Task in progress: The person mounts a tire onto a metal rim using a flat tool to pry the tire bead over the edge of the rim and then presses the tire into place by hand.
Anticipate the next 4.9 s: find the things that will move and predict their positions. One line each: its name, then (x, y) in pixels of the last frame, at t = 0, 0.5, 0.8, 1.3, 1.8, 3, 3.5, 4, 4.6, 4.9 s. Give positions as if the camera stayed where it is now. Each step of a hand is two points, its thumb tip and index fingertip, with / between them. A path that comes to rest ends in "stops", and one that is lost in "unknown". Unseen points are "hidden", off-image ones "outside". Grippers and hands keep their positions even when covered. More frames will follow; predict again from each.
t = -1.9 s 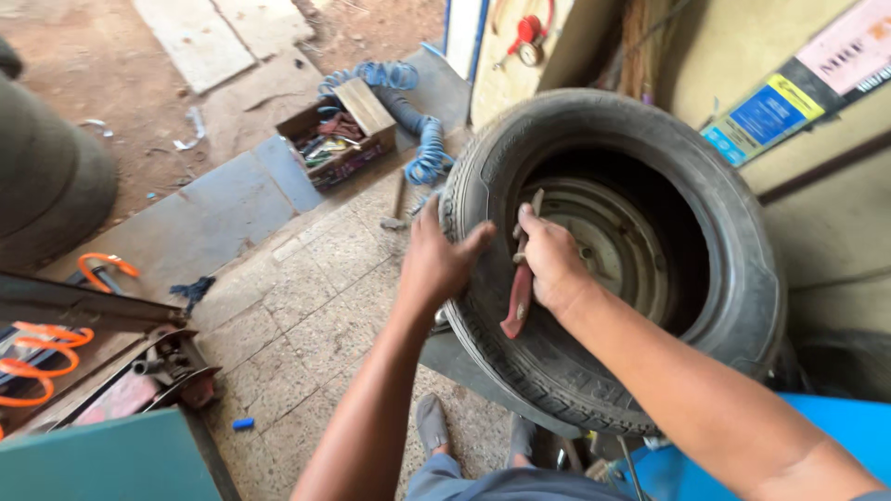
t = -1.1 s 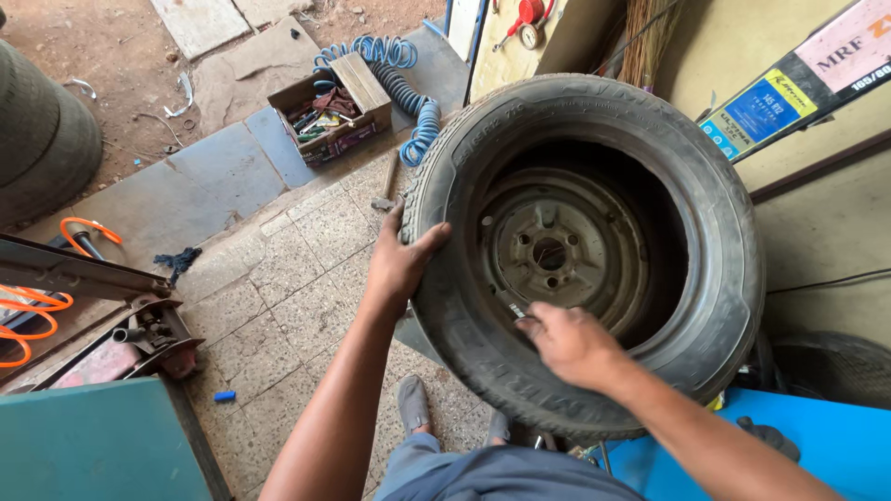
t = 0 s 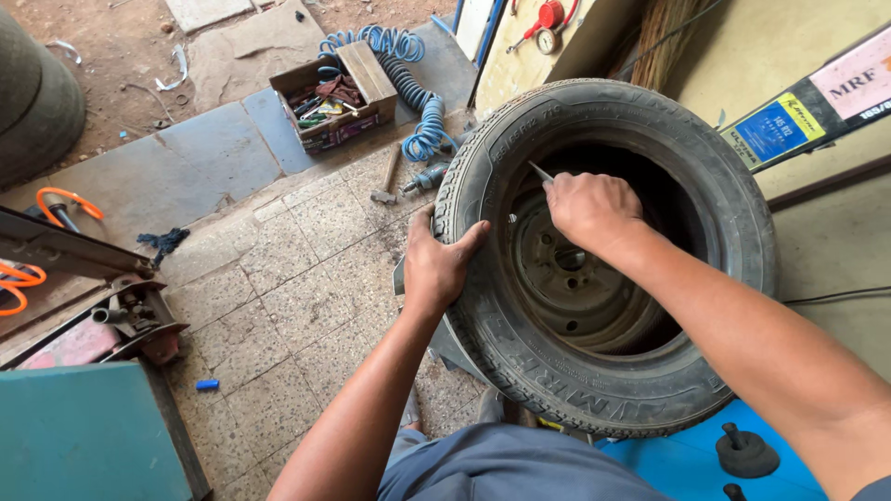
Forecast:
red-handled flat blade tool: (578, 205) (605, 185) (603, 185) (577, 223) (595, 190) (592, 252) (592, 240) (570, 236) (607, 283) (595, 248)
right hand: (559, 179)/(577, 194) (566, 164)/(587, 181) (556, 173)/(578, 188) (540, 204)/(562, 213) (546, 184)/(568, 194) (542, 257)/(562, 252) (540, 248)/(558, 241) (541, 250)/(548, 250) (572, 306)/(581, 294) (556, 264)/(566, 261)

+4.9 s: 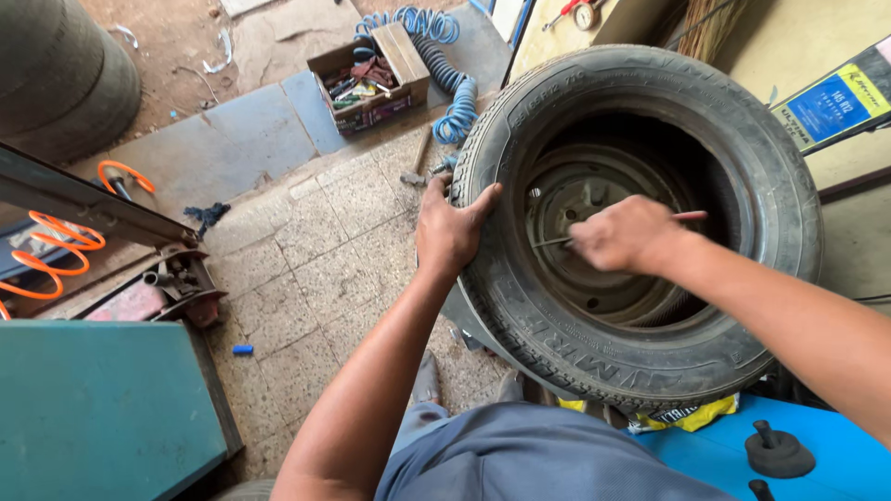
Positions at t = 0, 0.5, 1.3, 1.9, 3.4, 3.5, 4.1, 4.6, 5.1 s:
black rubber tire: (636, 227) (632, 224) (634, 227) (625, 228) (607, 215) (607, 213) (602, 211) (604, 216) (588, 220)
red-handled flat blade tool: (620, 230) (638, 250) (646, 267) (708, 296) (757, 393) (781, 388) (737, 392) (737, 386) (718, 323)
left hand: (497, 188)/(446, 176) (499, 184)/(447, 175) (498, 187)/(448, 177) (498, 188)/(446, 179) (497, 184)/(449, 170) (498, 185)/(449, 173) (498, 186)/(449, 174) (496, 189)/(447, 178) (500, 338)/(423, 280)
right hand: (577, 243)/(588, 241) (593, 276)/(601, 265) (606, 298)/(617, 292) (660, 333)/(676, 322) (672, 353)/(701, 378) (694, 350)/(721, 378) (661, 355)/(686, 378) (655, 345)/(679, 370) (651, 314)/(667, 326)

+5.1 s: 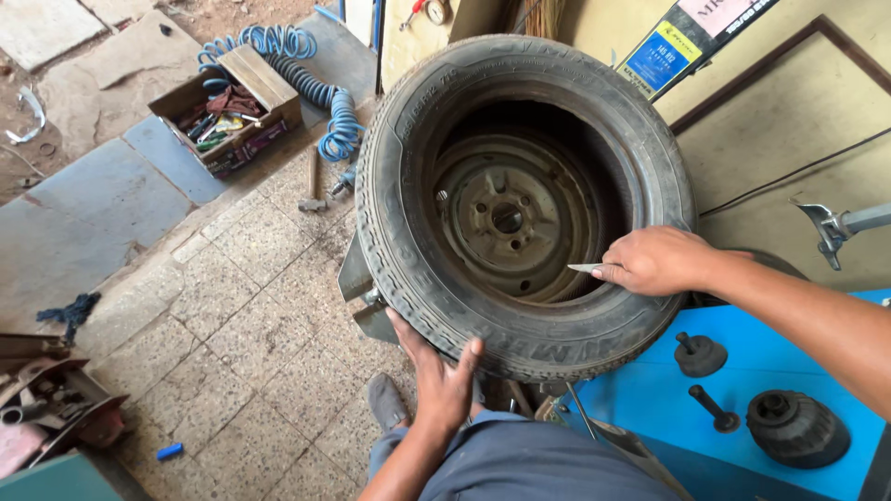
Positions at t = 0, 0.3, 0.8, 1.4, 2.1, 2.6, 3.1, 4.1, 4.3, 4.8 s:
black rubber tire: (525, 207) (549, 212) (549, 217) (540, 213) stops
red-handled flat blade tool: (654, 263) (612, 329) (511, 257) (547, 166) (543, 163) (525, 162) (520, 234) (524, 220) (513, 251) (530, 274)
left hand: (481, 342)/(387, 310) (403, 183)/(363, 140) (437, 196)/(368, 160) (425, 194)/(361, 166) (429, 196)/(366, 172) (426, 195)/(363, 168) (423, 194)/(361, 164) (424, 197)/(361, 167) (419, 193)/(356, 163) (418, 192)/(359, 160)
right hand: (599, 272)/(614, 277) (559, 293)/(562, 314) (476, 198)/(462, 212) (513, 139)/(523, 146) (513, 151)/(527, 155) (495, 173)/(501, 174) (497, 231)/(498, 229) (490, 224)/(496, 216) (487, 261)/(495, 251) (507, 288)/(509, 276)

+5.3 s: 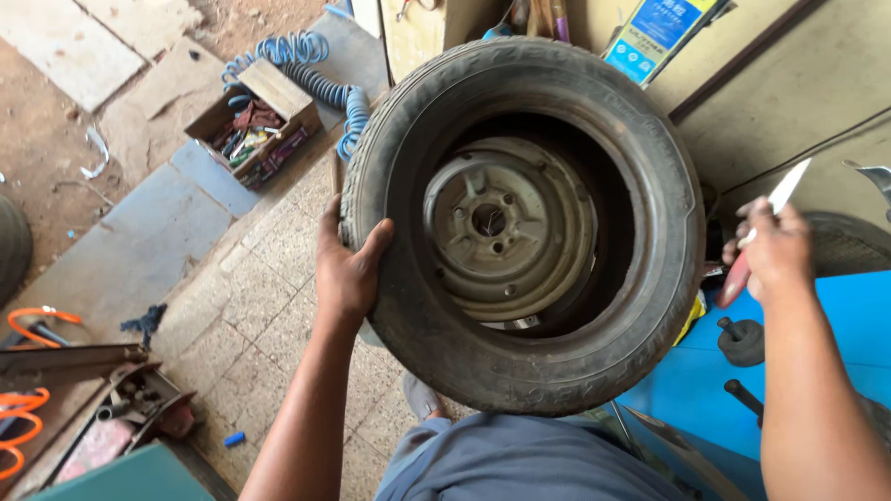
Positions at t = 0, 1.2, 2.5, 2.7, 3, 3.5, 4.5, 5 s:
black rubber tire: (522, 225) (599, 189) (526, 233) (520, 233) (521, 232) (526, 231) (479, 213) (485, 210)
red-handled flat blade tool: (762, 232) hidden (586, 169) (570, 159) (498, 176) (560, 174) (509, 178) (511, 178)
left hand: (390, 224)/(337, 195) (259, 31)/(317, 21) (363, 214)/(325, 214) (361, 219)/(328, 222) (365, 219)/(323, 219) (378, 181)/(336, 155) (387, 152)/(351, 107) (383, 154)/(350, 110)
right hand: (758, 192)/(749, 202) (776, 61)/(748, 64) (563, 137)/(571, 152) (545, 124)/(557, 131) (483, 148)/(495, 153) (540, 143)/(548, 149) (493, 133)/(505, 151) (502, 140)/(513, 156)

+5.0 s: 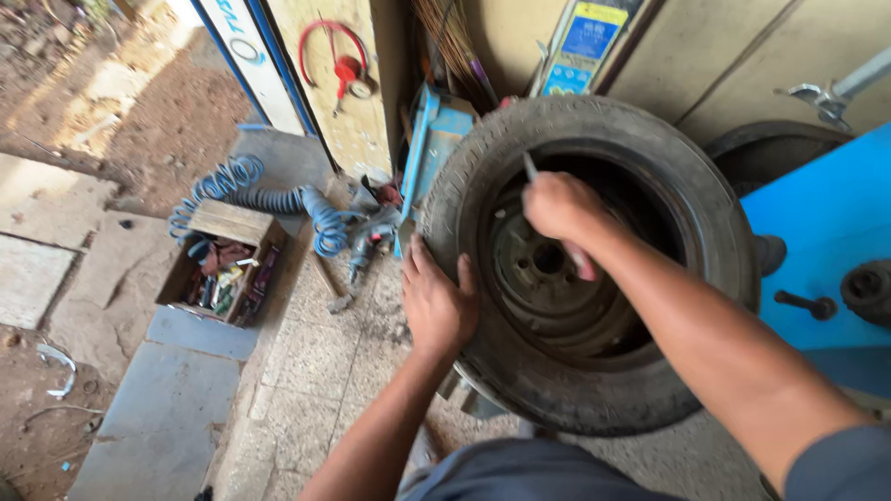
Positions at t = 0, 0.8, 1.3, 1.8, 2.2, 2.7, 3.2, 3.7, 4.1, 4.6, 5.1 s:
red-handled flat blade tool: (557, 217) (550, 229) (578, 208) (581, 200) (592, 212) (631, 166) (580, 199) (619, 171) (630, 176) (569, 204) (572, 195)
right hand: (535, 190)/(546, 197) (519, 193)/(531, 200) (549, 177)/(558, 185) (569, 186)/(570, 190) (563, 193)/(575, 198) (581, 155)/(601, 163) (554, 167)/(574, 181) (570, 157)/(589, 165) (569, 160)/(591, 167) (544, 176)/(558, 191) (561, 162)/(565, 178)

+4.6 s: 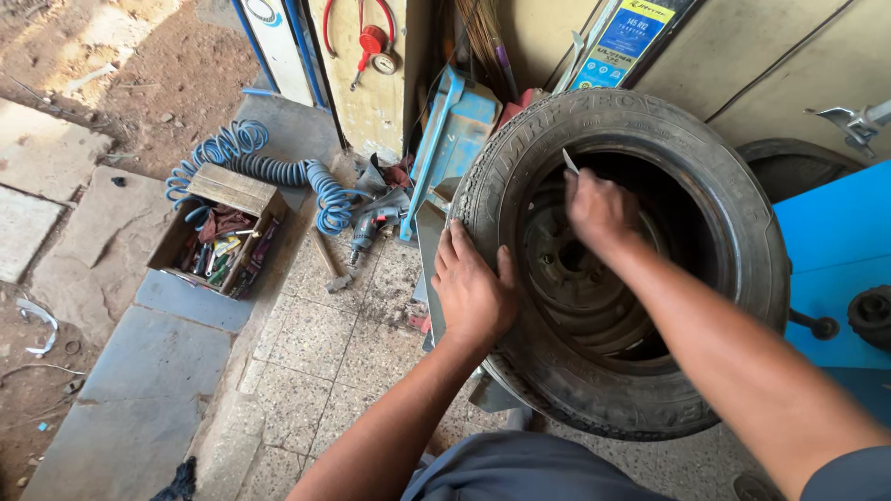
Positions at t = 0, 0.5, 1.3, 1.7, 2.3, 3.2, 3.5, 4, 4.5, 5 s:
red-handled flat blade tool: (594, 205) (594, 196) (589, 209) (594, 197) (618, 182) (631, 150) (619, 158) (608, 170) (579, 207) (589, 182)
right hand: (574, 174)/(584, 190) (587, 162)/(589, 178) (570, 175)/(576, 188) (566, 181)/(581, 188) (571, 172)/(590, 171) (581, 163)/(610, 166) (572, 170)/(599, 171) (563, 179)/(582, 175) (543, 203)/(563, 208) (551, 187)/(568, 193)

